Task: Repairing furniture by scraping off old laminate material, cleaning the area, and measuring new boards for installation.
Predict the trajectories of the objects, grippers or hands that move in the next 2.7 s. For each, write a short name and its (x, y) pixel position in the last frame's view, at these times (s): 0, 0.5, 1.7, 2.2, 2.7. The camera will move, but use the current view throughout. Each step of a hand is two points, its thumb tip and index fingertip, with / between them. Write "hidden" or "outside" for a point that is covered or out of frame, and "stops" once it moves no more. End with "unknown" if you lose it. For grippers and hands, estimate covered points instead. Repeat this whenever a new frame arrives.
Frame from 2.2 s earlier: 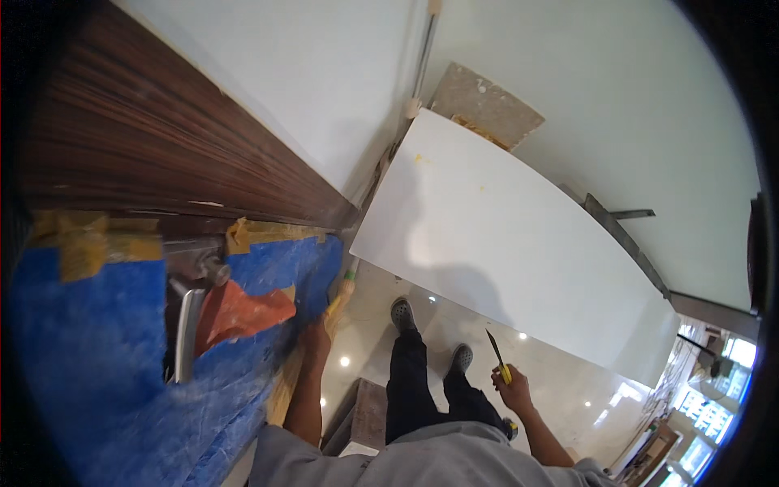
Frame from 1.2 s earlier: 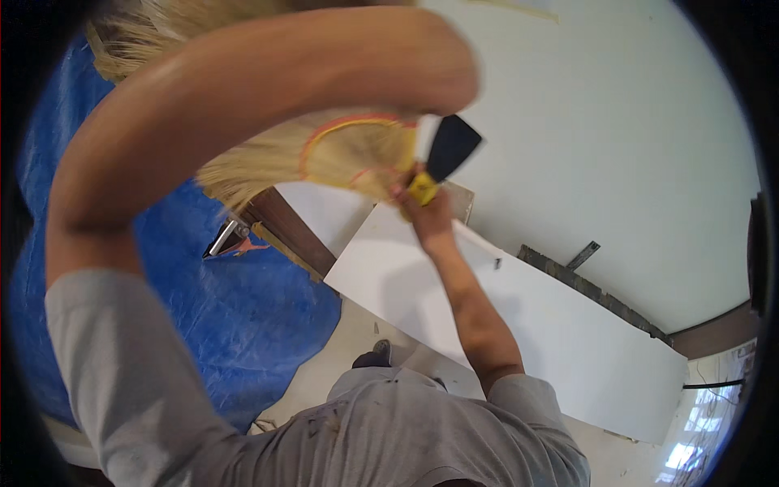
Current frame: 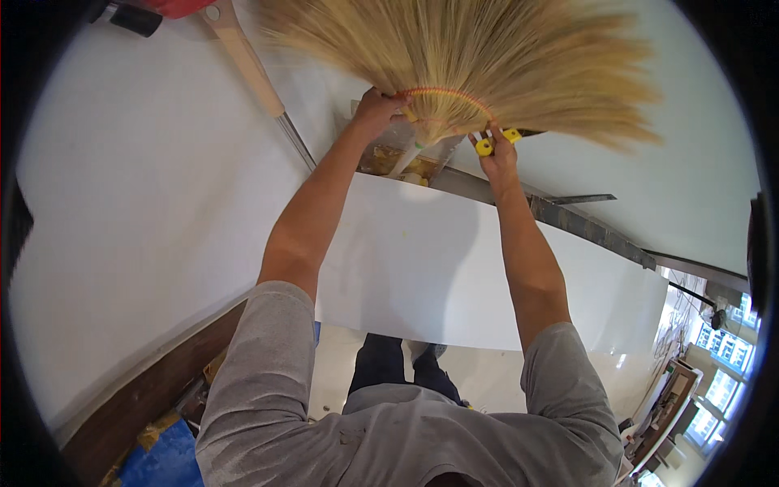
yellow-handled scraper: (509, 138) (502, 124) (599, 136) (614, 110) (611, 113)
straw broom: (444, 103) (423, 92) (390, 93) (384, 104) (410, 108)
left hand: (412, 92)/(409, 88) (386, 76)/(383, 75) (414, 99)/(360, 90) (407, 108)/(359, 125) (461, 129)/(453, 123)
right hand: (491, 122)/(498, 118) (481, 111)/(483, 108) (566, 130)/(567, 134) (588, 81)/(594, 84) (590, 80)/(595, 83)

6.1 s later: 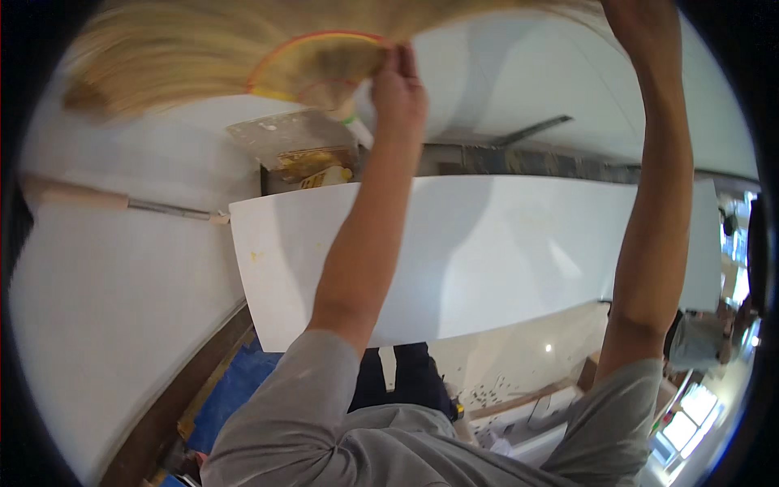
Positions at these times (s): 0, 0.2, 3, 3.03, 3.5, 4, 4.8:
yellow-handled scraper: hidden hidden (443, 14) (441, 13) (415, 3) (389, 21) (399, 16)
straw broom: (319, 63) (354, 82) (359, 111) (358, 109) (357, 111) (343, 118) (352, 125)
mop with beige and metal handle: (131, 203) (131, 203) (131, 203) (131, 203) (144, 197) (153, 175) (141, 154)
left hand: (381, 49)/(379, 42) (408, 70)/(406, 68) (172, 216)/(155, 215) (167, 216)/(150, 216) (176, 200)/(173, 196) (176, 179)/(174, 177) (157, 153)/(151, 153)
right hand: outside outside (404, 27)/(424, 13) (404, 27)/(424, 13) (406, 26)/(418, 22) (386, 38)/(397, 40) (389, 43)/(411, 36)

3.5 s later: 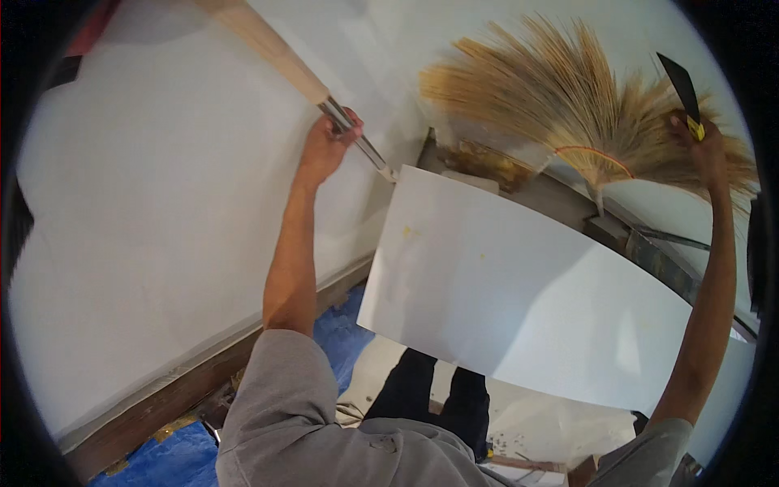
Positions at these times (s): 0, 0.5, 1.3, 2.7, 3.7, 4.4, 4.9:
yellow-handled scraper: (686, 103) (673, 110) (673, 107) (687, 152) (623, 205) (572, 306) (552, 372)
straw broom: (590, 156) (587, 161) (582, 166) (578, 160) (491, 109) (470, 148) (444, 129)
mop with beige and metal handle: (331, 110) (344, 90) (332, 58) (309, 61) stops
left hand: (360, 132)/(357, 126) (365, 109)/(364, 105) (354, 67)/(343, 63) (537, 111)/(537, 113) (434, 45)/(425, 44) (499, 84)/(493, 77) (398, 224)/(354, 201)
right hand: (675, 120)/(678, 119) (667, 126)/(668, 130) (660, 126)/(670, 127) (678, 161)/(680, 154) (609, 228)/(614, 207) (545, 318)/(543, 308) (536, 381)/(538, 372)

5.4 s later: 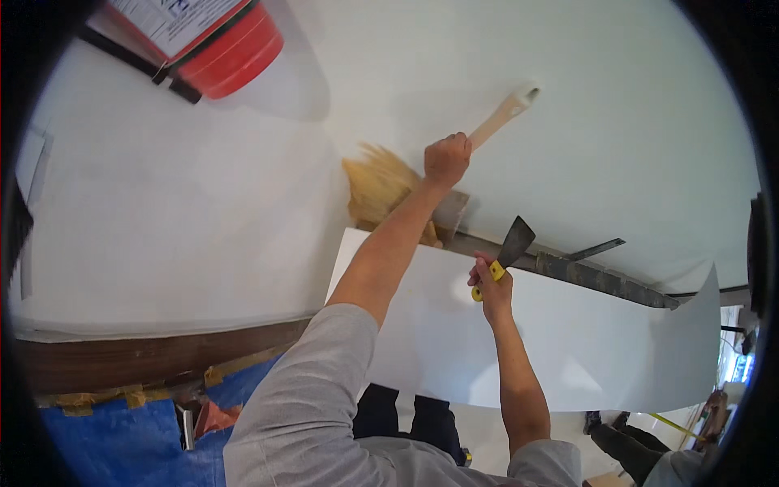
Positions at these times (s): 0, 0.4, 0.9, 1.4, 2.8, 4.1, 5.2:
yellow-handled scraper: (505, 256) (527, 234) (486, 177) (318, 116) (328, 58) (477, 481) outside
mop with beige and metal handle: (469, 144) (487, 193) (446, 179) (334, 162) (310, 147) (338, 134) (338, 134)
left hand: (472, 160)/(452, 133) (463, 188)/(458, 181) (342, 362)/(337, 355) (340, 348)/(334, 337) unknown
right hand: (480, 261)/(475, 256) (511, 227)/(514, 220) (464, 172)/(472, 162) (313, 138)/(322, 121) (304, 53)/(301, 65) (466, 480)/(468, 482) outside

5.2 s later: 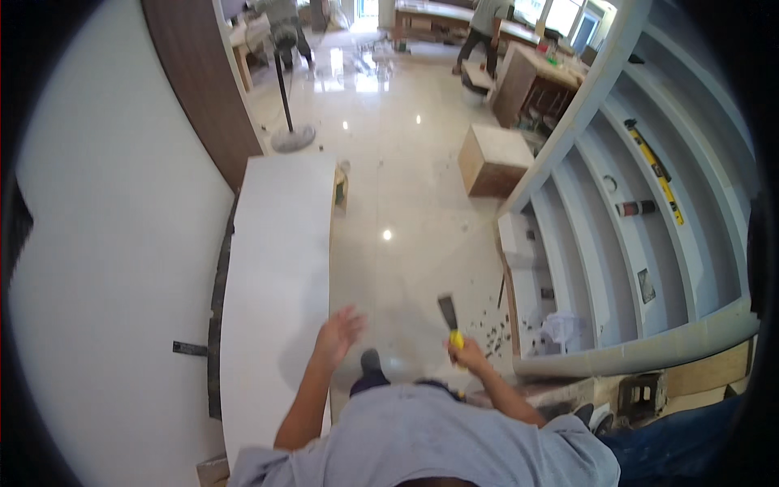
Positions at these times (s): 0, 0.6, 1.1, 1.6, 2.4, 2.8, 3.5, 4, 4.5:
yellow-handled scraper: (452, 326) (464, 152) (414, 120) (439, 93) (385, 76) (387, 109) (374, 116) (355, 116) (366, 123)
white laminate sheet: (278, 298) (278, 298) (278, 298) (278, 298) (278, 298) (293, 149) (279, 183) (279, 166) (280, 160)
left hand: (342, 305)/(355, 303) (402, 131)/(427, 138) (391, 112)/(402, 118) (398, 76)/(401, 81) (334, 110)/(339, 115) (325, 134)/(331, 139) (327, 147)/(333, 151) stops
right hand: (446, 341)/(448, 344) (444, 160)/(441, 160) (412, 128)/(414, 132) (430, 97)/(430, 101) (383, 82)/(388, 85) (391, 114)/(391, 114) (380, 116)/(383, 117) (361, 115)/(364, 117) (372, 122)/(375, 123)

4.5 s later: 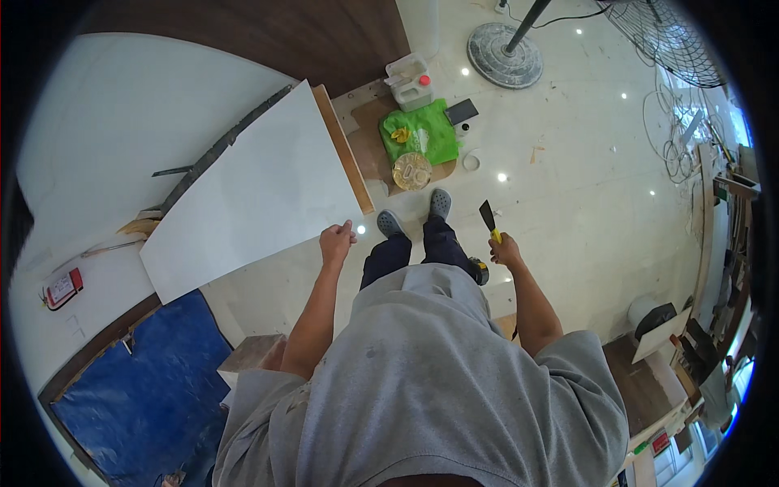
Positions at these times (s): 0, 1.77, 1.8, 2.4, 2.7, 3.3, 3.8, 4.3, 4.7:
yellow-handled scraper: (492, 226) (585, 262) (597, 273) (669, 294) (705, 278) (731, 313) (745, 301) (739, 319) (733, 325)
left hand: (350, 222)/(351, 234) (571, 278)/(561, 281) (585, 284)/(575, 288) (664, 298)/(661, 299) (701, 283)/(700, 282) (728, 317)/(726, 316) (744, 303)/(742, 305) (739, 319)/(738, 321) (732, 326)/(731, 326)
right hand: (490, 240)/(494, 243) (563, 285)/(573, 278) (574, 290)/(584, 282) (616, 320)/(617, 318) (583, 343)/(575, 344) (721, 318)/(721, 312) (740, 306)/(738, 303) (735, 323)/(734, 321) (727, 339)/(727, 337)

